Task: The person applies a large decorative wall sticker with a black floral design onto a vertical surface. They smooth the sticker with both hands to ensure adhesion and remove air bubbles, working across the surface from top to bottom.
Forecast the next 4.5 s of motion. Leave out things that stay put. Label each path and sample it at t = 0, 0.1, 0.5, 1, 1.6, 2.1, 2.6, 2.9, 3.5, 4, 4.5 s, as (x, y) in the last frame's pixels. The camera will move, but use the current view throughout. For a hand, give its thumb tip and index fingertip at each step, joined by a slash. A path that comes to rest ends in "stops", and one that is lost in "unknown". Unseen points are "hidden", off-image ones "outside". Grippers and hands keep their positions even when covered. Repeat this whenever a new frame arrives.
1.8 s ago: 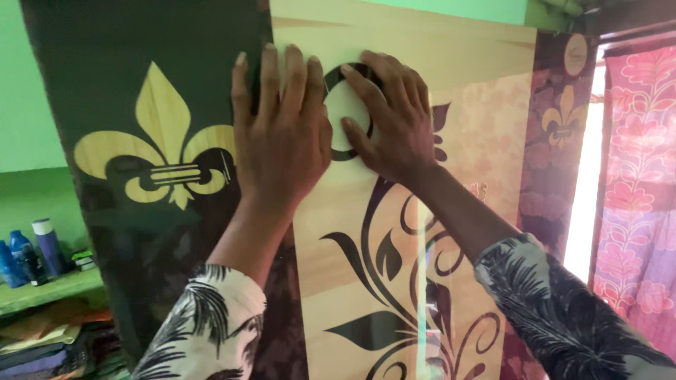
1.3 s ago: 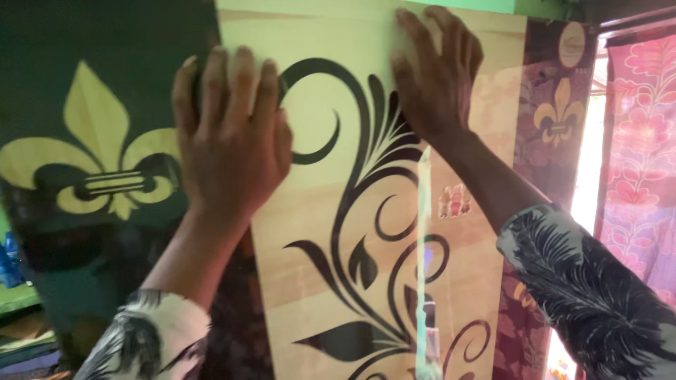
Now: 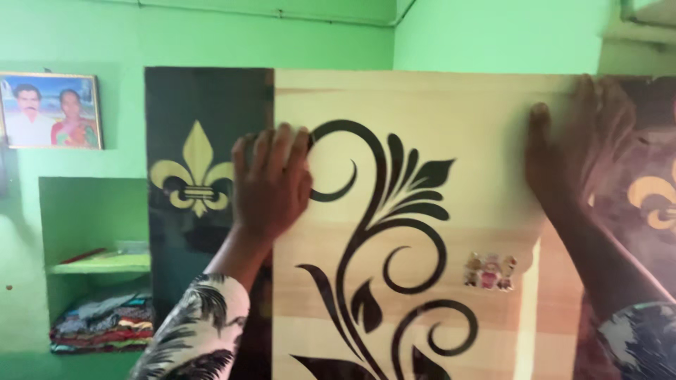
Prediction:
left hand: (305, 166)/(302, 128) (303, 168)/(299, 130) (303, 167)/(296, 135) (298, 164)/(289, 143) (290, 170)/(298, 135) (425, 147)/(430, 116) (439, 141)/(430, 89) (427, 135)/(410, 83) (407, 138)/(394, 93) (410, 142)/(396, 97) (412, 142)/(398, 98)
right hand: (533, 108)/(584, 81) (527, 106)/(579, 77) (408, 112)/(436, 77) (352, 135)/(371, 80) (465, 119)/(473, 79) (480, 126)/(485, 94) (458, 134)/(487, 76) (439, 170)/(440, 103) (582, 93)/(594, 91) (581, 119)/(610, 92) (615, 119)/(651, 106)

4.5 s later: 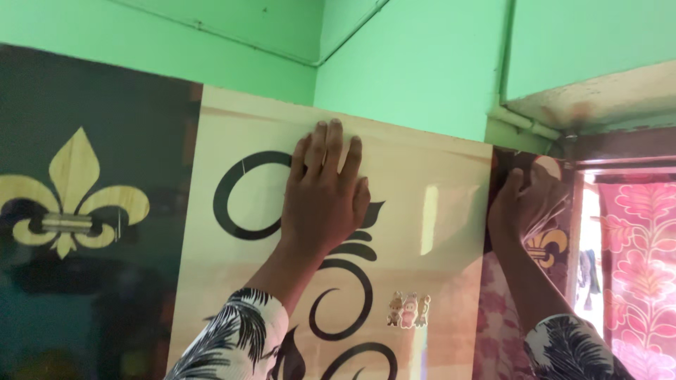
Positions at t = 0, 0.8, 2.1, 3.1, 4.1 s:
left hand: (364, 179)/(353, 137) (369, 183)/(363, 145) (364, 193)/(363, 159) (358, 199)/(357, 169) (368, 208)/(369, 172)
right hand: (509, 171)/(530, 162) (513, 172)/(531, 152) (493, 227)/(540, 192) (460, 228)/(505, 197) (466, 242)/(493, 197)

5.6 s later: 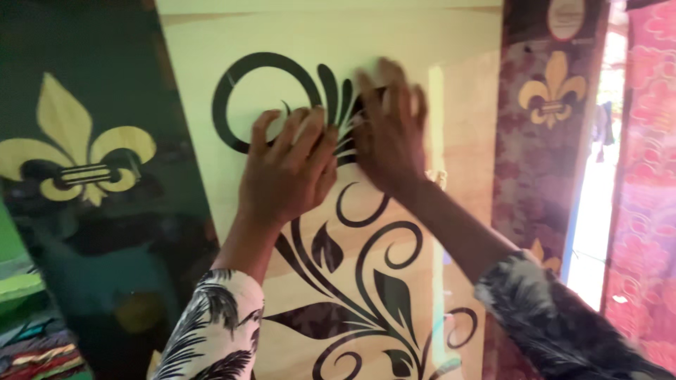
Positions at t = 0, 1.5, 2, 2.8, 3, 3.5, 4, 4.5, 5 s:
left hand: (332, 154)/(330, 128) (332, 154)/(307, 150) (326, 150)/(303, 155) (319, 147)/(300, 158) (320, 142)/(300, 157) (323, 147)/(306, 160) (324, 145)/(308, 156) (325, 148)/(312, 162) (324, 153)/(312, 137)
right hand: (364, 123)/(366, 77) (489, 153)/(490, 128) (429, 183)/(432, 139) (512, 169)/(521, 141) (415, 197)/(420, 156) (452, 138)/(454, 102) (438, 97)/(446, 57) (521, 91)/(547, 60) (403, 97)/(414, 62)

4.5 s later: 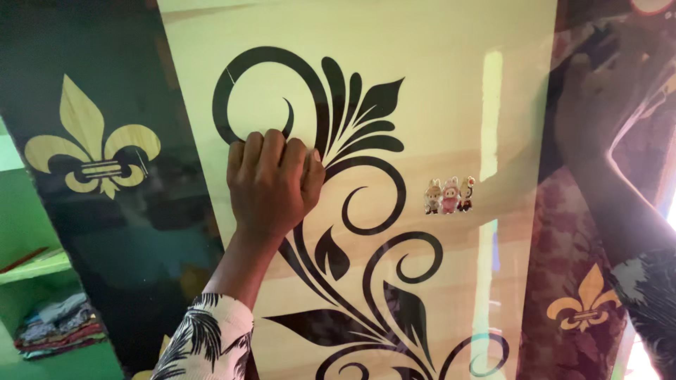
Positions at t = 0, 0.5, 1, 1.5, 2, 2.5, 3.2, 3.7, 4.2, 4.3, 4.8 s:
left hand: (312, 149)/(297, 164) (310, 154)/(297, 137) (356, 202)/(351, 160) (293, 157)/(288, 126) (381, 284)/(381, 263) (349, 273)/(355, 238) (284, 229)/(281, 187) (267, 244)/(268, 210) (252, 249)/(250, 216) (253, 248)/(248, 216) (257, 247)/(246, 220)
right hand: (576, 79)/(616, 37) (416, 89)/(426, 49) (400, 92)/(409, 60) (404, 89)/(412, 59) (397, 90)/(418, 64) (397, 95)/(415, 64) (342, 144)/(353, 85) (363, 139)/(372, 96) (366, 150)/(376, 114) (367, 150)/(377, 115) (357, 149)/(368, 115)

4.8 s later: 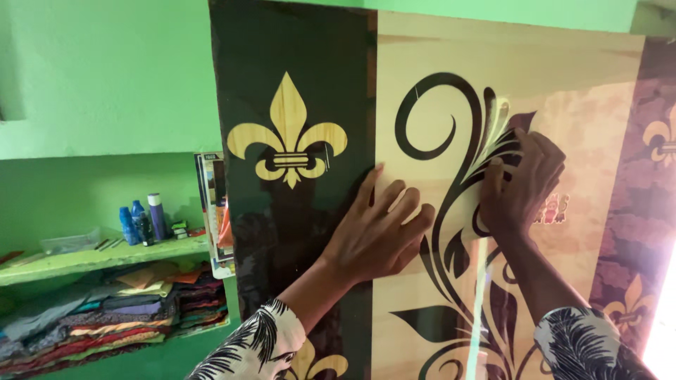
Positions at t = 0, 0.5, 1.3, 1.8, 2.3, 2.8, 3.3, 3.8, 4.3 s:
left hand: (419, 241)/(426, 215) (421, 232)/(422, 209) (418, 241)/(416, 213) (420, 250)/(413, 213) (422, 253)/(411, 214) (420, 248)/(409, 214) (420, 245)/(411, 212) (419, 243)/(412, 207) (421, 240)/(416, 200)
right hand: (496, 162)/(516, 135) (494, 160)/(516, 131) (484, 181)/(507, 150) (480, 183)/(505, 151) (481, 183)/(504, 152) (479, 188)/(502, 155) (479, 190)/(502, 158) (479, 201)/(500, 168) (459, 271)/(473, 236)

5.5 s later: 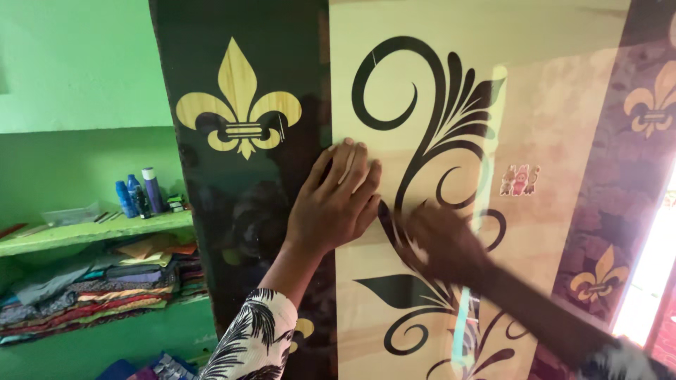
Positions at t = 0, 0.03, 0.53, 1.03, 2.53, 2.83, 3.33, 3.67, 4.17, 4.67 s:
left hand: (377, 191)/(374, 159) (377, 191)/(374, 159) (380, 196)/(376, 165) (374, 197)/(369, 168) (371, 205)/(370, 180) (369, 212)/(361, 204) (372, 270)/(365, 254) (368, 323)/(354, 316) (287, 95)/(305, 89) (266, 243)/(304, 228)
right hand: (400, 246)/(394, 214) (399, 265)/(389, 231) (426, 287)/(408, 268) (401, 112)/(409, 100) unknown

